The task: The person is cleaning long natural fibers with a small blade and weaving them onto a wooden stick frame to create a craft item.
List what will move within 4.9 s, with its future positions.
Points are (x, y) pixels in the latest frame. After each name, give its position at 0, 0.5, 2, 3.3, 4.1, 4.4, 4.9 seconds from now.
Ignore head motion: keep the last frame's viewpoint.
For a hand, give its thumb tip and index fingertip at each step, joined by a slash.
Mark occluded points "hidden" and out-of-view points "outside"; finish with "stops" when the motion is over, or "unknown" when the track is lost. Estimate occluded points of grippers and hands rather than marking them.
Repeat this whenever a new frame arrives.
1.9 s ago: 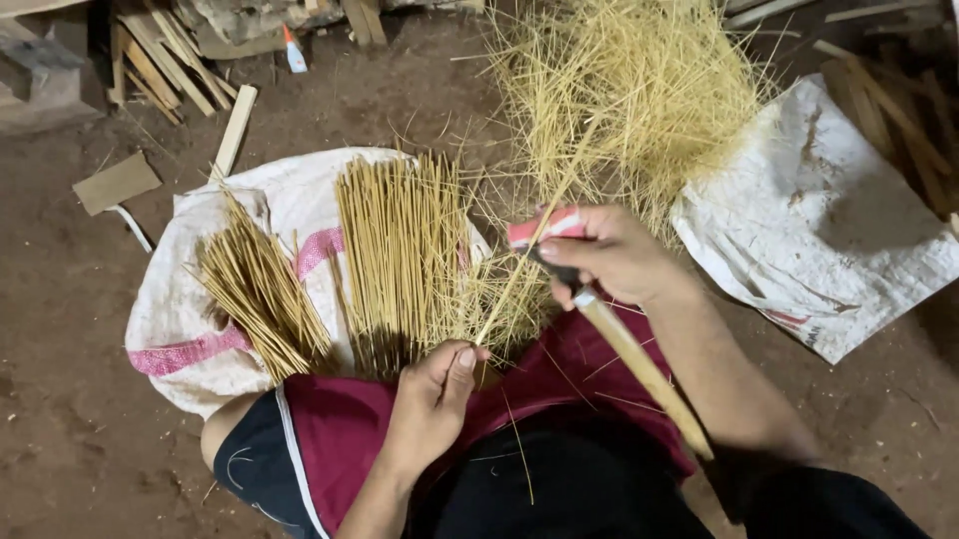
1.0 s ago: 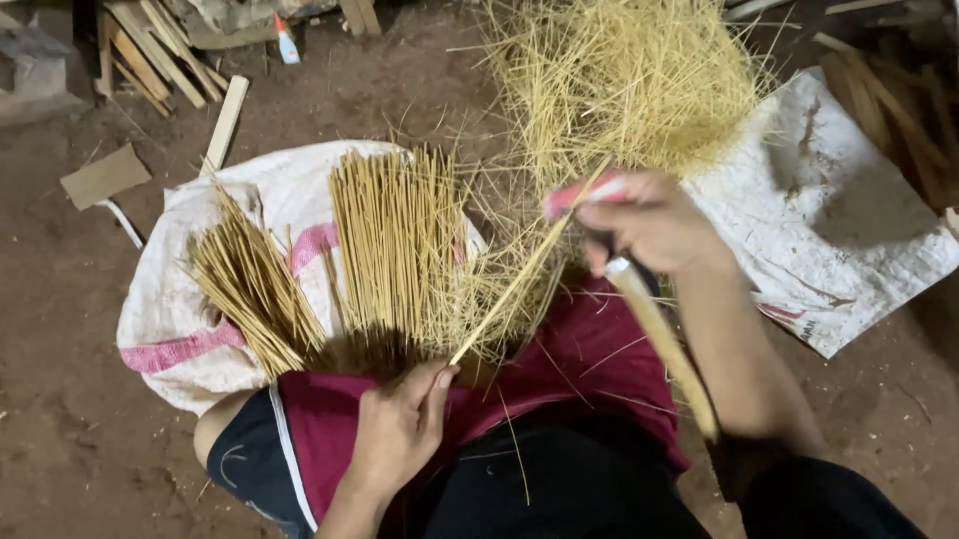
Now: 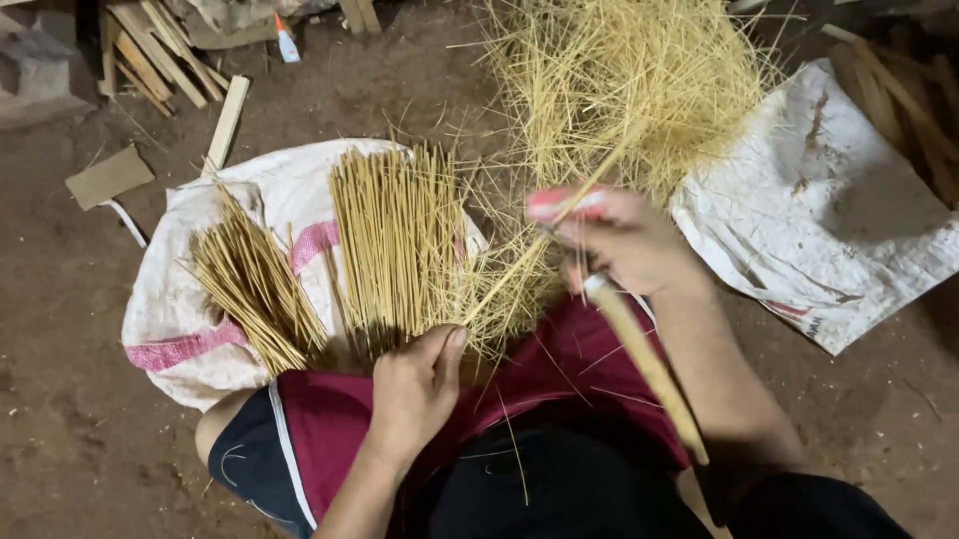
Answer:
knife with long wooden handle: (632, 338) (704, 281) (713, 274) (701, 273) (600, 351) (695, 276) (596, 353)
thin bamboo stick: (539, 243) (528, 259) (477, 257) (475, 260) (522, 234) (490, 246) (489, 215)
left hand: (460, 335)/(466, 343) (424, 362)/(430, 354) (387, 351)/(385, 339) (441, 314)/(437, 306) (450, 310)/(445, 308) (401, 338)/(396, 336) (425, 306)/(428, 303)
right hand: (557, 222)/(537, 201) (687, 124)/(668, 114) (708, 124)/(697, 109) (521, 257)/(498, 244) (530, 256)/(502, 248) (689, 127)/(668, 100) (524, 251)/(509, 241)

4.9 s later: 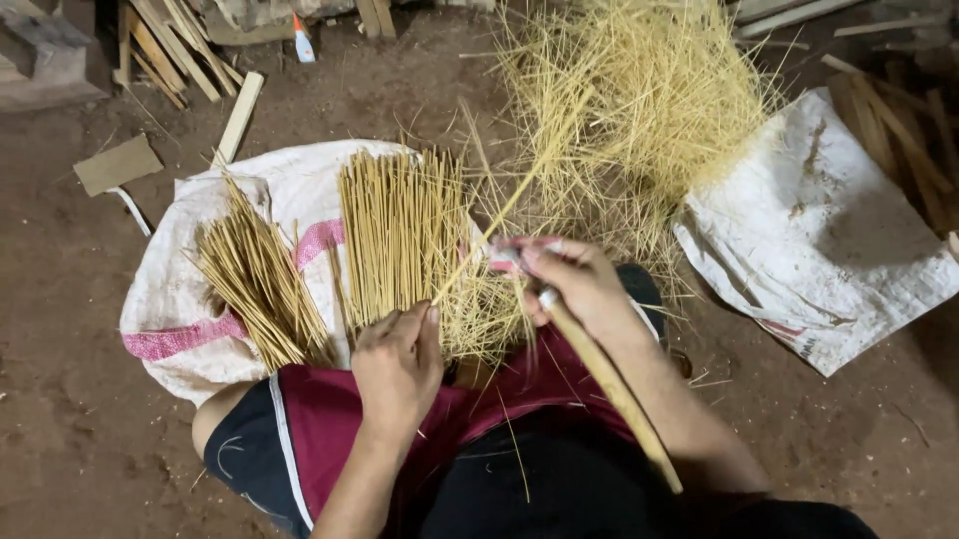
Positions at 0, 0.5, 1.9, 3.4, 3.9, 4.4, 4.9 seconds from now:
knife with long wooden handle: (596, 362) (652, 318) (599, 363) (588, 375) (592, 368) (654, 325) (608, 346)
thin bamboo stick: (494, 223) (517, 262) (533, 254) (529, 248) (525, 256) (493, 276) (510, 261)
left hand: (428, 310)/(431, 308) (424, 350)/(423, 345) (458, 348)/(457, 338) (438, 333)/(445, 322) (433, 336)/(434, 326) (398, 345)/(400, 343) (420, 337)/(419, 328)
right hand: (528, 260)/(513, 249) (594, 193)/(576, 178) (528, 273)/(506, 255) (521, 281)/(493, 262) (513, 280)/(489, 269) (596, 198)/(571, 185) (540, 248)/(518, 227)

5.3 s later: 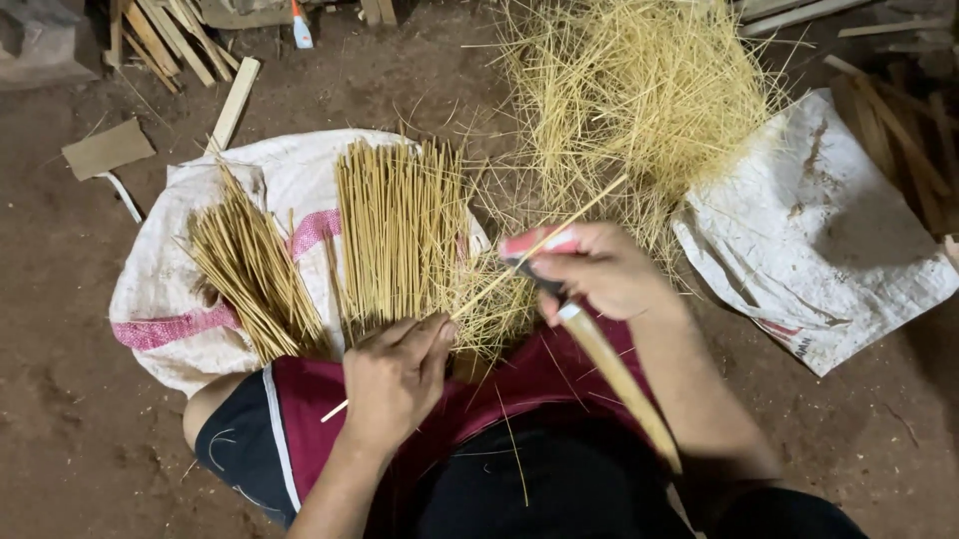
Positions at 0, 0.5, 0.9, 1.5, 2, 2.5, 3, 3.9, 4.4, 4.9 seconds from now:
knife with long wooden handle: (605, 356) (643, 339) (601, 377) (593, 372) (590, 383) (599, 378) (625, 360) (655, 333) (655, 322) (662, 317)
thin bamboo stick: (482, 292) (465, 311) (365, 285) (546, 234) (548, 249) (548, 250) (539, 256) (454, 327) (441, 332) (438, 341)
left hand: (443, 324)/(441, 316) (429, 339)/(424, 337) (338, 301)/(338, 289) (458, 320)/(463, 317) (459, 331)/(455, 318) (463, 343)/(468, 337) (457, 355)/(465, 353) (443, 346)/(442, 342) (419, 338)/(413, 346) (435, 345)/(434, 349)
right hand: (535, 264)/(513, 246) (582, 221)/(563, 202) (543, 265)/(516, 252) (524, 278)/(500, 248) (513, 310)/(489, 291) (530, 286)/(509, 274) (556, 259)/(538, 250) (612, 208)/(590, 189) (611, 190)/(595, 168) (621, 180)/(602, 162)

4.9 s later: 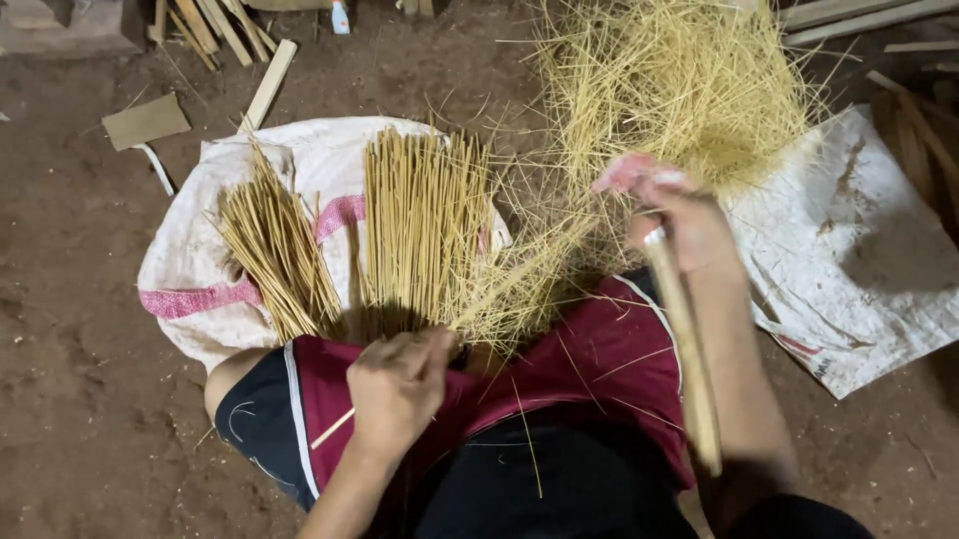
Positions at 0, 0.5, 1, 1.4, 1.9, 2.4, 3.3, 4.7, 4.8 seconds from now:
knife with long wooden handle: (679, 319) (567, 365) (475, 343) (491, 313) (564, 337) (581, 347) (681, 359) (634, 392) (669, 369)
thin bamboo stick: (453, 329) (365, 327) hidden hidden hidden hidden hidden hidden hidden
thin bamboo stick: hidden hidden hidden hidden hidden (400, 145) (589, 260) (590, 255) (584, 265)
left hand: (450, 334)/(447, 337) (345, 288)/(345, 289) (278, 301)/(265, 312) (355, 266)/(351, 269) (410, 288)/(397, 277) (404, 258)/(406, 256) (483, 355)/(493, 343) (504, 355)/(508, 339) (491, 366)/(499, 355)
right hand: (646, 180)/(627, 160) (476, 279)/(476, 292) (353, 285)/(353, 279) (392, 247)/(390, 249) (485, 258)/(479, 257) (513, 251)/(504, 245) (623, 245)/(603, 228) (560, 320)/(535, 304) (597, 276)/(575, 260)

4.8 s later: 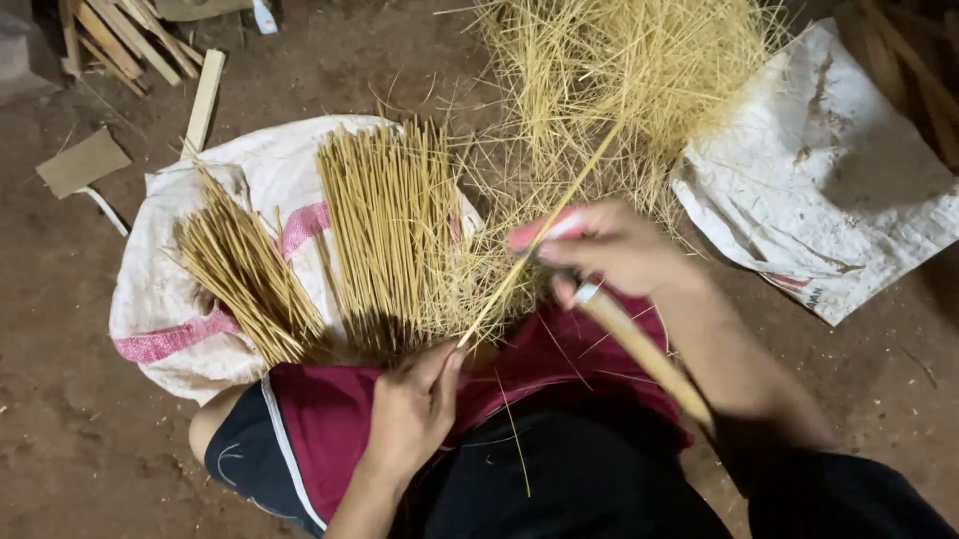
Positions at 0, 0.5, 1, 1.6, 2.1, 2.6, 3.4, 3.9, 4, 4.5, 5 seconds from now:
knife with long wooden handle: (629, 335) (598, 371) (660, 315) (629, 351) (636, 342) (698, 286) (593, 356) (618, 338) (596, 368) (609, 348) (592, 363)
thin bamboo stick: (538, 240) (546, 237) (509, 226) (555, 221) (542, 225) (510, 260) (384, 308) (511, 263) (520, 250) (539, 224) (500, 218)
left hand: (458, 357)/(465, 344) (480, 351)/(485, 340) (445, 353)/(457, 341) (478, 348)/(490, 343) (467, 355)/(489, 342) (440, 364)/(446, 354) (436, 284)/(433, 269) (451, 327)/(455, 321) (466, 318)/(470, 314) (464, 324)/(464, 314) (442, 321)/(443, 315)
right hand: (547, 251)/(522, 238) (519, 314)/(491, 302) (580, 185)/(563, 160) (538, 274)/(511, 262) (545, 246)/(519, 232) (660, 125)/(637, 110) (517, 249)/(497, 243) (549, 221)/(534, 199) (515, 270)/(493, 240) (525, 259)/(503, 249) (527, 296)/(522, 305)

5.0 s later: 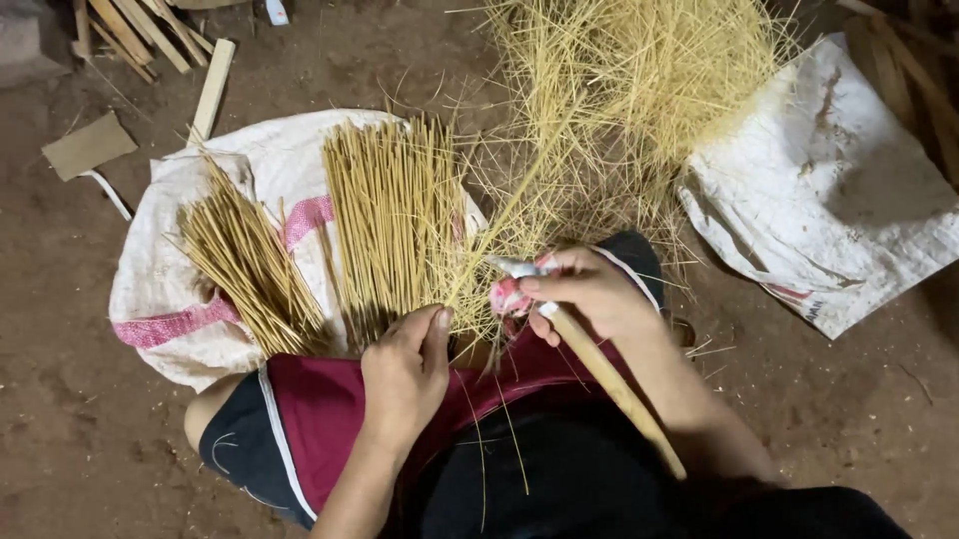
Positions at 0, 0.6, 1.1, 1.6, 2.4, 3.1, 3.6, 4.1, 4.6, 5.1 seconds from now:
knife with long wooden handle: (593, 361) (591, 357) (666, 300) (697, 282) (612, 356) (638, 340) (601, 357) (628, 334) (604, 357) (618, 350)
thin bamboo stick: (503, 213) (507, 263) (516, 236) (526, 247) (549, 242) (549, 251) (279, 337) (542, 227) (557, 222) (546, 236)
left hand: (442, 316)/(443, 310) (476, 312)/(474, 302) (445, 333)/(445, 320) (455, 345)/(463, 338) (481, 348)/(493, 362) (477, 357)/(494, 372) (411, 276)/(418, 262) (450, 323)/(455, 313) (462, 318)/(458, 308) (453, 344)/(460, 336)
right hand: (529, 292)/(523, 301) (523, 289)/(501, 270) (617, 163)/(605, 125) (664, 132)/(649, 112) (539, 292)/(512, 274) (561, 258)/(536, 251) (532, 261)/(499, 247) (549, 231)/(523, 208) (526, 280)/(496, 259) (538, 277)/(510, 256)

